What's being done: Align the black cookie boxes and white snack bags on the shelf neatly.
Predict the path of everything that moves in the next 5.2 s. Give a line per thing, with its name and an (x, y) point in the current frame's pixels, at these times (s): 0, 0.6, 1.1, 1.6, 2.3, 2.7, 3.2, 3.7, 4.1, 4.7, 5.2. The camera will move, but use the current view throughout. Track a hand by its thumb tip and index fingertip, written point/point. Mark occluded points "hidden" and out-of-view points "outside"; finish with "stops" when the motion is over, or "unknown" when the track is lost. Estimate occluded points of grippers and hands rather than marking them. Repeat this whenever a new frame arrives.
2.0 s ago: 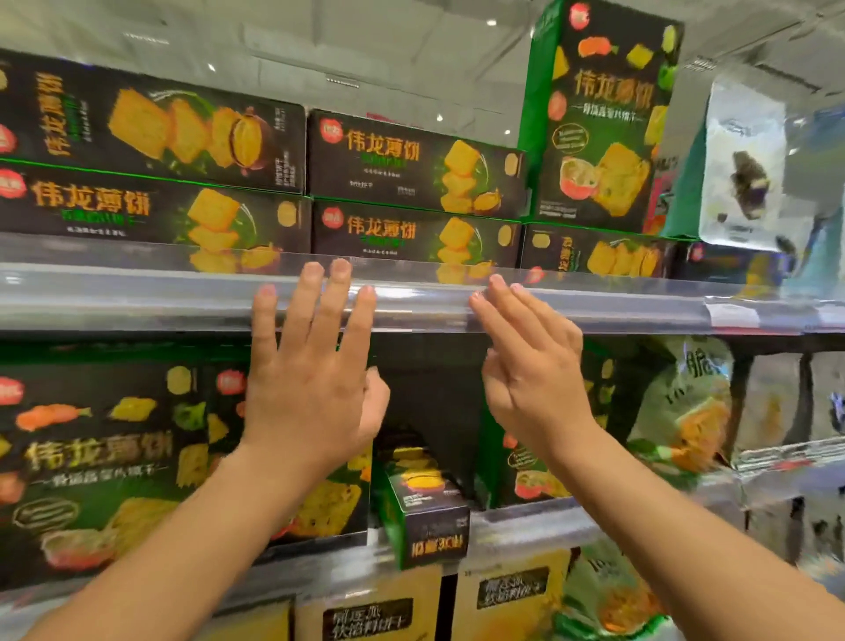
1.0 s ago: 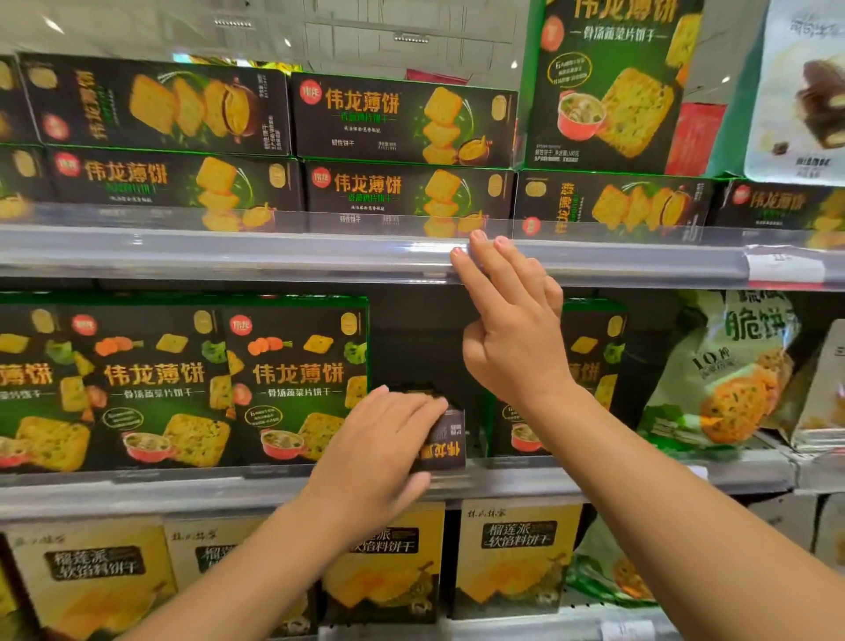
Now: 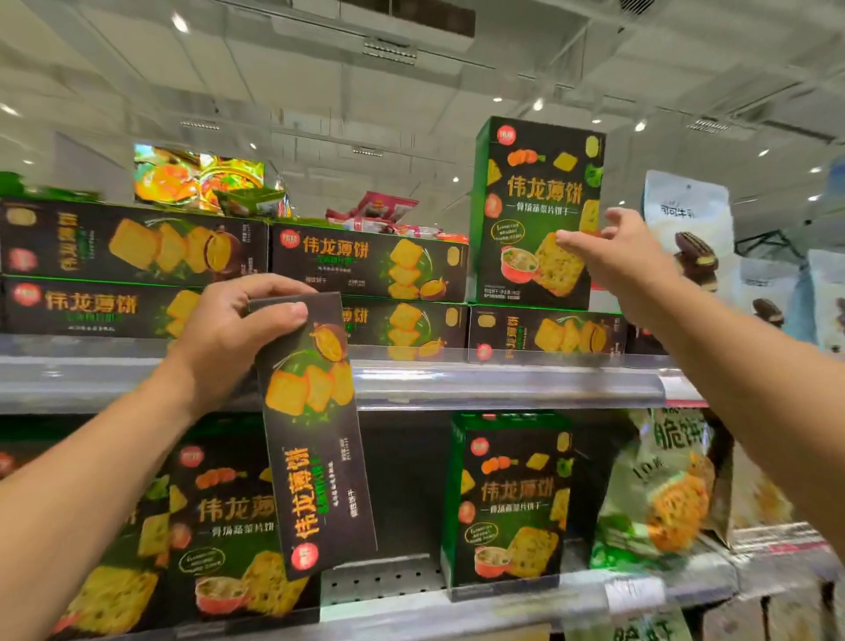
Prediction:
slim black cookie box: (314, 430) (310, 442) (286, 467) (205, 494) (198, 491) (202, 491) (201, 491) (202, 491) (204, 489) (211, 494) (383, 481)
tall black and green cracker box: (539, 214) (541, 212) (609, 235) (461, 452) (430, 510) (417, 505) (397, 505) (397, 502) (396, 501) (392, 505) (379, 508)
left hand: (303, 313)/(321, 300) (301, 322)/(316, 307) (286, 348)/(306, 332) (205, 368)/(236, 349) (197, 371)/(230, 350) (203, 373)/(232, 352) (205, 374)/(232, 351) (205, 375)/(233, 351) (208, 374)/(235, 351) (216, 374)/(242, 352) (320, 353)/(343, 318)
right hand: (552, 233)/(590, 214) (543, 224)/(563, 215) (606, 321)/(592, 277) (452, 519)/(459, 464) (420, 569)/(432, 521) (410, 548)/(444, 464) (422, 484)/(445, 423) (431, 466)/(448, 415) (432, 465)/(448, 412) (424, 473)/(440, 410) (368, 519)/(385, 460)

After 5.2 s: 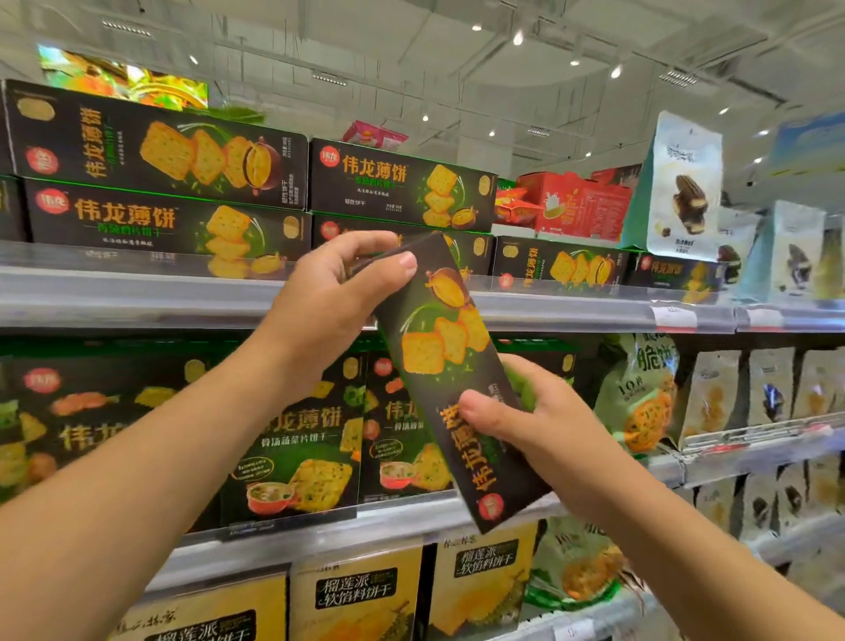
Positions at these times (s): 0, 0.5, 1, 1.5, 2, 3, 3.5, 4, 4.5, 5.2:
slim black cookie box: (456, 381) (601, 299) (604, 154) (540, 208) (535, 213) (480, 208) stops
white chocolate cookie bag: (683, 188) (683, 188) (683, 188) (683, 188) (683, 188) (683, 188) (683, 188) (683, 192) (758, 175) outside
left hand: (413, 261)/(409, 235) (601, 346)/(582, 297) (608, 161)/(604, 131) (530, 193)/(514, 183) (526, 225)/(532, 175) (639, 323)/(618, 281) (651, 295)/(625, 296) (644, 299)/(620, 298) (650, 299)/(620, 294) (837, 304)/(807, 266)
right hand: (455, 408)/(449, 367) (640, 306)/(610, 286) (705, 174)/(721, 158) (637, 217)/(637, 207) (613, 226)/(612, 233) (706, 343)/(697, 306) (741, 295)/(721, 276) (693, 216)/(674, 207) (755, 208)/(734, 195) outside

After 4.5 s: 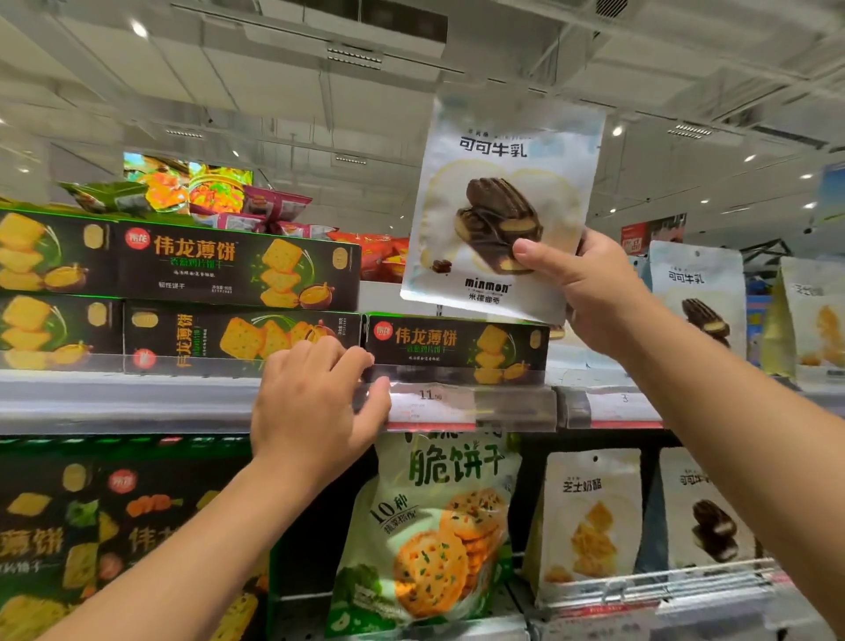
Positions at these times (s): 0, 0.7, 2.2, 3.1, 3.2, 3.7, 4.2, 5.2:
white chocolate cookie bag: (502, 205) (664, 373) (600, 300) (605, 305) (606, 313) stops
white chocolate cookie bag: (700, 301) (700, 301) (700, 301) (700, 301) (700, 301) (634, 310) (591, 305) (577, 282)
left hand: (381, 382)/(360, 373) (637, 396)/(595, 333) (519, 348)/(496, 332) (510, 356)/(494, 316) (518, 362)/(502, 320) (704, 411)/(663, 362) (695, 416)/(645, 359) (586, 521)/(556, 457)
right hand: (515, 251)/(520, 236) (714, 361)/(707, 305) (605, 257)/(631, 246) (669, 260)/(663, 220) (701, 286)/(689, 254) (732, 331)/(737, 338) (738, 332)/(736, 344) (767, 408)/(753, 368)

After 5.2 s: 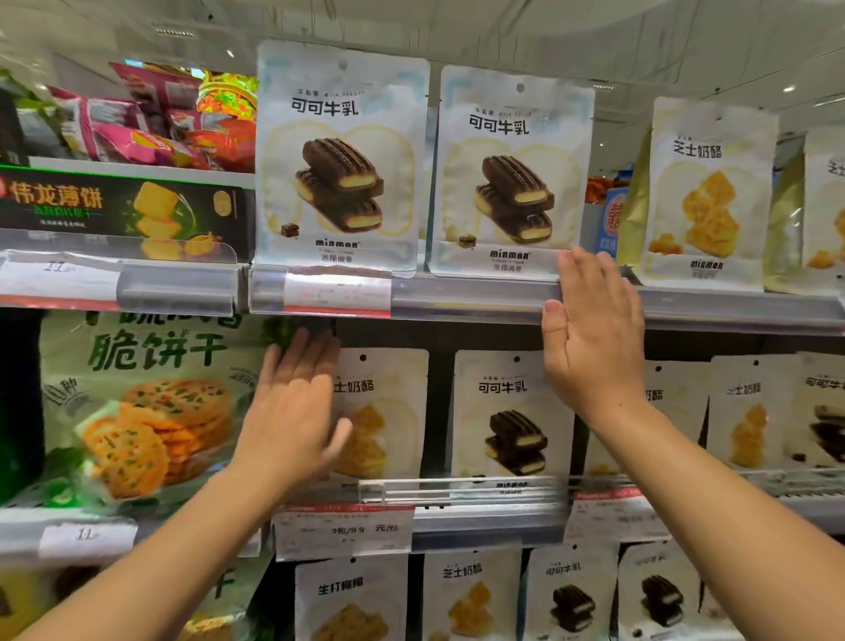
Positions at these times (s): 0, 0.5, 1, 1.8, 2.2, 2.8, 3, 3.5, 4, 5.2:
white cheese cracker bag: (374, 412) (361, 404) (582, 573) outside outside outside outside outside outside (835, 423)
white chocolate cookie bag: (821, 412) (821, 412) (821, 412) (821, 412) (841, 422) outside outside (832, 499) (813, 534) (809, 559)
left hand: (342, 421)/(326, 354) (336, 347)/(337, 341) (597, 489)/(601, 479) outside outside outside outside outside outside/(841, 444) outside/(838, 472)
right hand: (554, 300)/(567, 252) (532, 331)/(543, 279) (666, 535)/(668, 516) outside outside outside outside outside outside (834, 364)/(818, 360)

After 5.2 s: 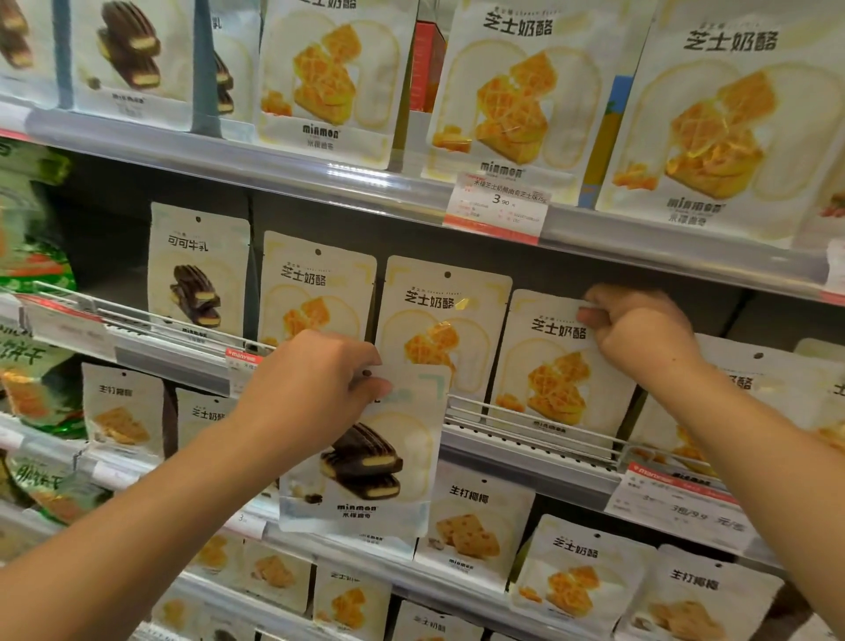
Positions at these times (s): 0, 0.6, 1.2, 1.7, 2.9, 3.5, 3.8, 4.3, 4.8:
white chocolate cookie bag: (363, 452) (403, 459) (327, 502) (69, 415) (98, 243) (115, 251) (126, 252) (124, 245) (124, 245)
left hand: (395, 370)/(381, 365) (429, 377)/(413, 372) (337, 415)/(329, 396) (48, 474)/(41, 417) (95, 277)/(86, 241) (85, 276)/(99, 250) (87, 277)/(101, 252) (35, 282)/(49, 261) (36, 404)/(62, 394)
right hand: (579, 305)/(583, 303) (587, 315)/(589, 310) (360, 430)/(362, 426) (143, 355)/(131, 341) (112, 208)/(124, 212) (133, 232)/(136, 184) (138, 267)/(142, 231) (172, 340)/(184, 314) (172, 339)/(184, 315)

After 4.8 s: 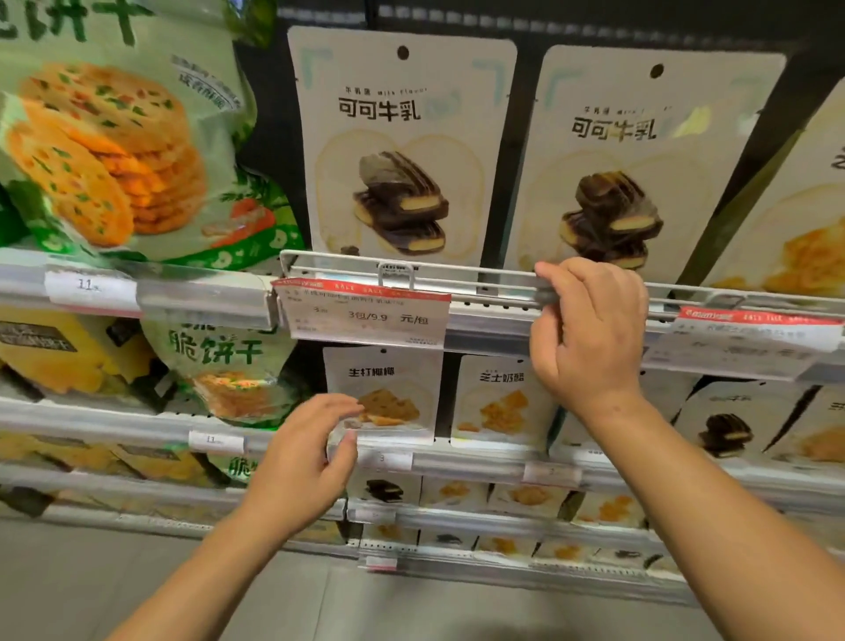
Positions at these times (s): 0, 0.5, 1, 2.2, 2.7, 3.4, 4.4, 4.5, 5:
white coconut cracker bag: (385, 393) (385, 398) (378, 404) outside outside outside outside outside outside
left hand: (356, 428)/(364, 403) (351, 385)/(342, 353) (353, 374)/(337, 396) outside outside outside outside outside outside
right hand: (550, 305)/(545, 262) (549, 307)/(550, 266) (549, 309)/(549, 267) outside outside outside outside outside outside

